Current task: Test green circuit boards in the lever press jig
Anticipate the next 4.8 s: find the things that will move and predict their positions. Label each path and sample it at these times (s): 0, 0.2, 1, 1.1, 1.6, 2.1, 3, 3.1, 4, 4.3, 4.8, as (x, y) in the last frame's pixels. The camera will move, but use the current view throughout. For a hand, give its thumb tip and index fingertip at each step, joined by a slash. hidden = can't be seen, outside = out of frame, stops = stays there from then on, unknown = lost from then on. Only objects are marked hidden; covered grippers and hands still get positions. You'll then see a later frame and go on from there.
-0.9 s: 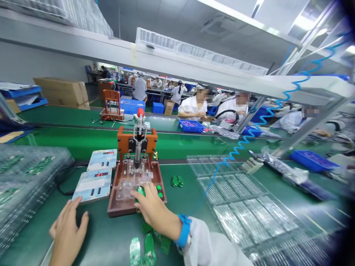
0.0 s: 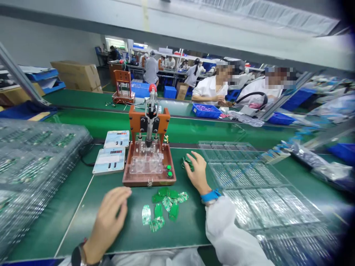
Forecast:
green circuit board: (146, 215) (146, 215) (142, 210) (141, 221) (142, 225) (129, 220) (139, 164) stops
green circuit board: hidden hidden (165, 187) (164, 178) (155, 166) (155, 173) (153, 165) stops
left hand: (123, 200)/(131, 192) (142, 221)/(150, 204) (137, 211)/(150, 205) (133, 220)/(150, 214) (138, 229)/(141, 210) (134, 227)/(141, 210) (140, 169)/(137, 148) (140, 169)/(138, 147) (138, 170)/(138, 151) (138, 171)/(139, 149) (138, 171)/(139, 154)
right hand: (186, 163)/(186, 156) (171, 195)/(166, 193) (169, 179)/(166, 174) (168, 171)/(165, 168) (161, 174)/(151, 171) (154, 178)/(152, 170) (149, 173)/(150, 162) (151, 172)/(150, 162) (153, 173)/(152, 161) (153, 174)/(153, 158) (179, 127)/(179, 121)

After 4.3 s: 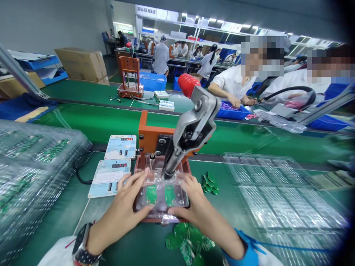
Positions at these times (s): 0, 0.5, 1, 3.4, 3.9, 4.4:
red-handled press lever: (189, 86) (189, 86) (197, 70) hidden hidden hidden
clear plastic compartment tray: (33, 170) (33, 170) (33, 170) outside outside outside
left hand: (146, 200)/(148, 170) (147, 201)/(149, 177) (125, 179)/(125, 171) outside outside outside
right hand: (167, 208)/(168, 182) (221, 152)/(220, 140) (199, 26)/(178, 36) unknown

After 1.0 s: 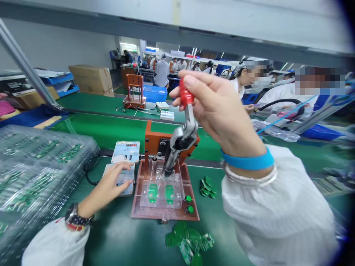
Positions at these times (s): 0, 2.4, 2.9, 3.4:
clear plastic compartment tray: (39, 171) outside outside outside
left hand: (131, 179)/(131, 173) (1, 233)/(14, 204) outside outside

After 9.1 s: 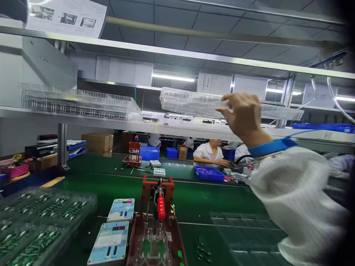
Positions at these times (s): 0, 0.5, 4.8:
clear plastic compartment tray: (222, 106) (206, 131) (206, 131)
right hand: (215, 106)/(222, 100) (204, 141)/(206, 125) unknown

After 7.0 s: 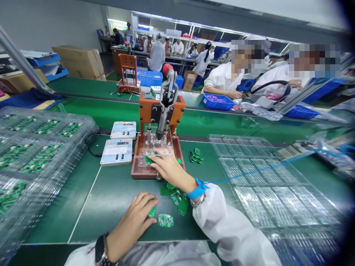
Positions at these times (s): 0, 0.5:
green circuit board: (152, 211) (154, 196)
left hand: (154, 217)/(162, 203) (159, 202)/(163, 189)

